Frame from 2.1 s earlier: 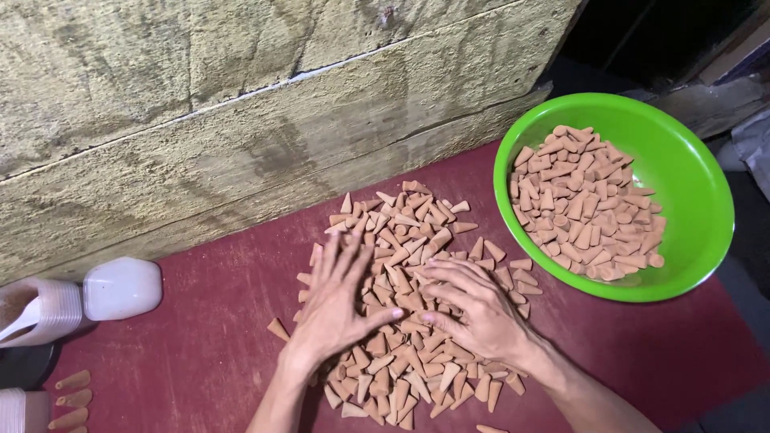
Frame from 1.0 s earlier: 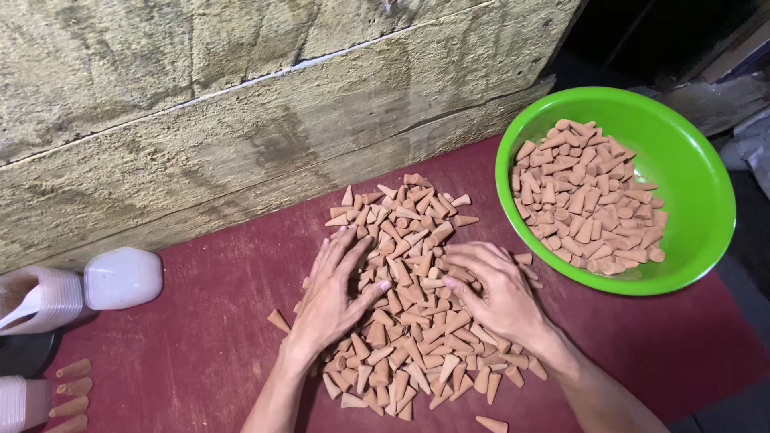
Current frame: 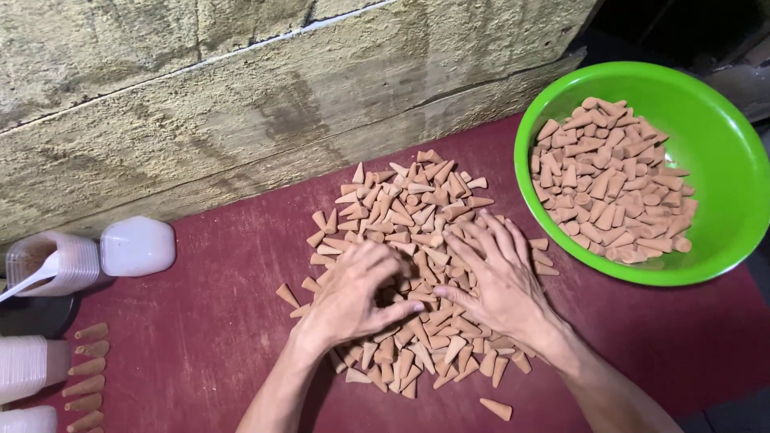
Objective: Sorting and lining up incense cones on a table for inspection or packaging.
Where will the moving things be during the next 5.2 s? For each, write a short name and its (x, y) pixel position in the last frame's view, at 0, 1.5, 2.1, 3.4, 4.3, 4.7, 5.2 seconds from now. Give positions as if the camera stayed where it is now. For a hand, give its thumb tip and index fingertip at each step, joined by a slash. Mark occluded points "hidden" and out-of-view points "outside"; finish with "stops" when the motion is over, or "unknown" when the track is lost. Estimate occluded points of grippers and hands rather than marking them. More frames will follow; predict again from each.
left hand: (416, 309)/(404, 280) (450, 331)/(432, 257) (438, 299)/(424, 295) (411, 318)/(416, 290) (386, 344)/(380, 314) (387, 335)/(389, 300) (383, 347)/(391, 313)
right hand: (435, 291)/(449, 240) (455, 332)/(466, 300) (466, 282)/(466, 257) (456, 290)/(454, 285) (413, 350)/(427, 309) (412, 342)/(408, 313) (425, 323)/(411, 302)

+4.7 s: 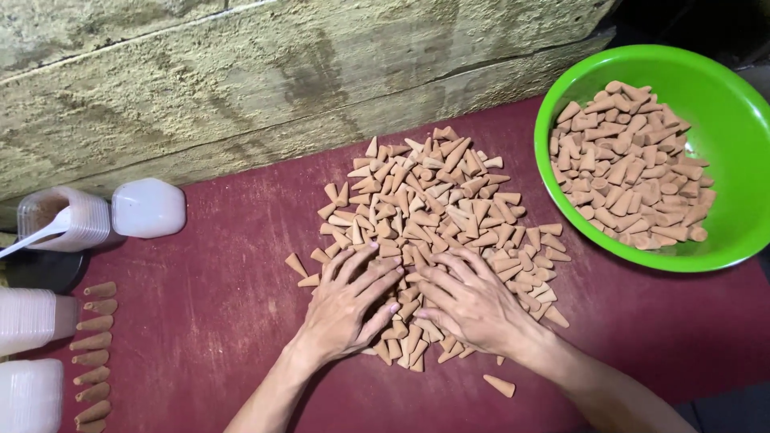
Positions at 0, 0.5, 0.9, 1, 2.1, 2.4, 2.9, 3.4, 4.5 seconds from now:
left hand: (397, 303)/(401, 270) (392, 314)/(402, 282) (394, 322)/(388, 283) (393, 319)/(386, 280) (392, 309)/(384, 293) (389, 301)/(383, 289) (408, 298)/(391, 250) (417, 310)/(412, 287) (398, 304)/(394, 280)
right hand: (420, 313)/(418, 285) (433, 296)/(420, 276) (413, 327)/(405, 278) (417, 311)/(415, 260) (414, 318)/(417, 296) (427, 297)/(430, 277) (432, 279)/(430, 251) (440, 296)/(431, 279) (425, 288)/(430, 277)

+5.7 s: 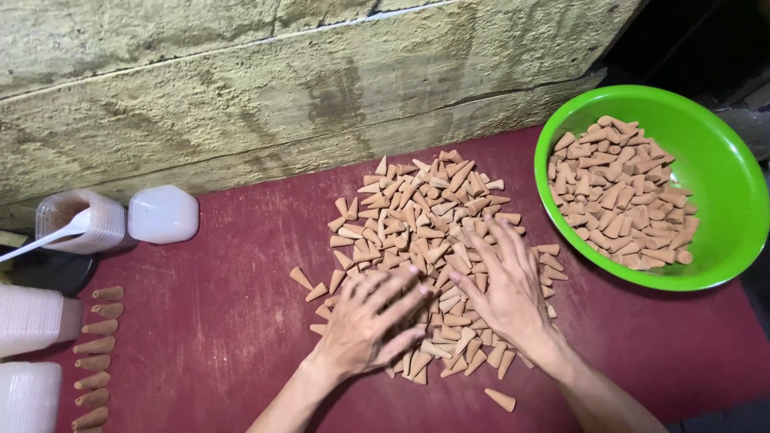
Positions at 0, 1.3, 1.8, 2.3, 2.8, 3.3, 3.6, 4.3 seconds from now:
pile of incense cones: (427, 262) (439, 272) (440, 268) (441, 269) (437, 265) (432, 267) (437, 269) (427, 276)
left hand: (424, 331)/(424, 285) (497, 213)/(482, 157) (465, 242)/(464, 227) (455, 256)/(458, 243) (465, 274)/(466, 230) (494, 336)/(503, 271) (470, 376)/(474, 329) (362, 349)/(321, 270)
right hand: (455, 277)/(471, 230) (449, 298)/(458, 266) (482, 251)/(494, 209) (459, 281)/(456, 241) (455, 298)/(458, 274) (525, 330)/(546, 291) (492, 408)/(492, 398) (439, 366)/(477, 311)

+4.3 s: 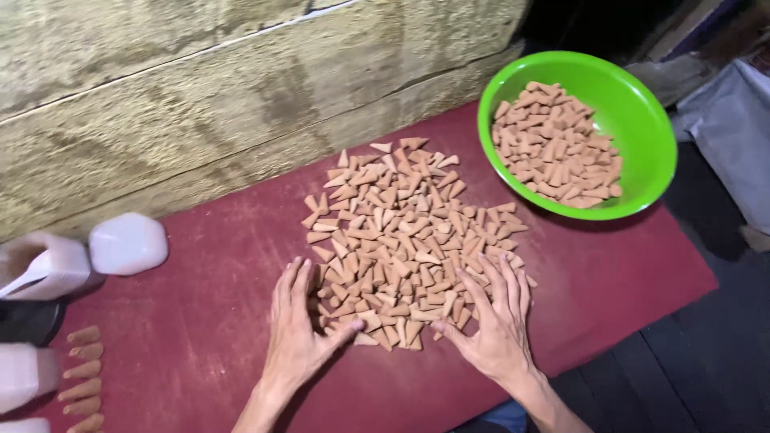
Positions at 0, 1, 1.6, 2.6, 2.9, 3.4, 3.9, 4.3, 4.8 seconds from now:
left hand: (360, 326)/(307, 262) (349, 316)/(326, 275) (373, 348)/(347, 304) (369, 341)/(366, 303) (366, 334)/(368, 302) (365, 329)/(368, 308) (357, 323)/(360, 302) (406, 242)/(402, 220) (420, 251)/(430, 211)
right hand: (433, 325)/(457, 268) (415, 346)/(389, 329) (432, 349)/(392, 327) (376, 342)/(379, 313) (376, 340)/(382, 314) (384, 335)/(388, 323) (402, 313)/(402, 308) (441, 224)/(458, 238) (428, 256)/(440, 232)

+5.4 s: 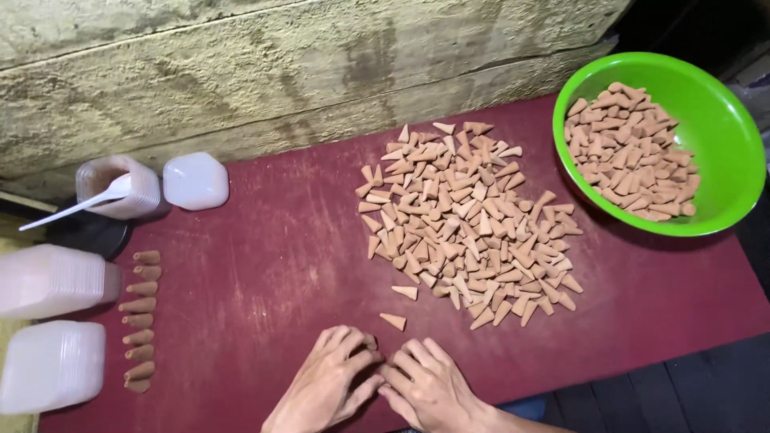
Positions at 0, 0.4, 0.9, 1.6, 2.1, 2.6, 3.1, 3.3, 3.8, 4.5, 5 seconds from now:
brown incense cone: (393, 321) (393, 321) (410, 308) hidden hidden hidden hidden hidden hidden hidden hidden
tan incense cone: hidden hidden hidden hidden hidden (454, 233) (319, 257) (259, 262) (175, 247) (172, 244) (179, 237)
left hand: (386, 378)/(383, 359) (384, 369)/(380, 350) (401, 331)/(405, 306) (475, 267)/(475, 239) (451, 246)/(446, 231) (455, 242)/(449, 229) (309, 265)/(313, 251) (249, 270)/(252, 260) (176, 265)/(161, 250) (187, 265)/(164, 250) (203, 270)/(172, 245)
right hand: (379, 386)/(385, 372) (379, 361)/(386, 348) (405, 330)/(405, 313) (492, 263)/(489, 249) (463, 243)/(455, 226) (460, 248)/(458, 227) (324, 263)/(315, 254) (257, 267)/(249, 260) (164, 251)/(161, 245) (165, 252)/(151, 243) (173, 243)/(161, 235)

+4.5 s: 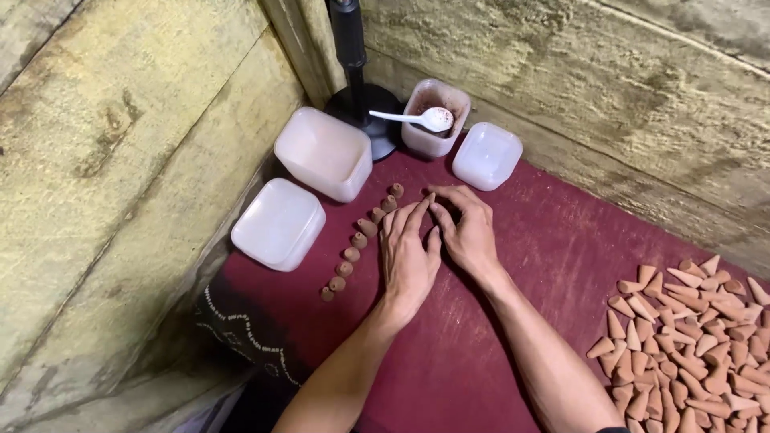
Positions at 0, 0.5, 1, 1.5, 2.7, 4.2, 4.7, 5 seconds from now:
tan incense cone: hidden hidden hidden hidden (645, 330) (436, 222) (425, 207) (425, 208)
left hand: (438, 230)/(430, 202) (438, 240)/(433, 200) (441, 242)/(435, 201) (579, 321)/(596, 307) (641, 352)/(650, 330) (431, 226)/(430, 217) (417, 216)/(420, 204) (417, 218)/(419, 204)
right hand: (431, 205)/(427, 188) (437, 200)/(434, 185) (446, 214)/(452, 185) (614, 325)/(621, 304) (657, 356)/(653, 337) (437, 229)/(436, 216) (426, 215)/(427, 205) (427, 214)/(427, 208)

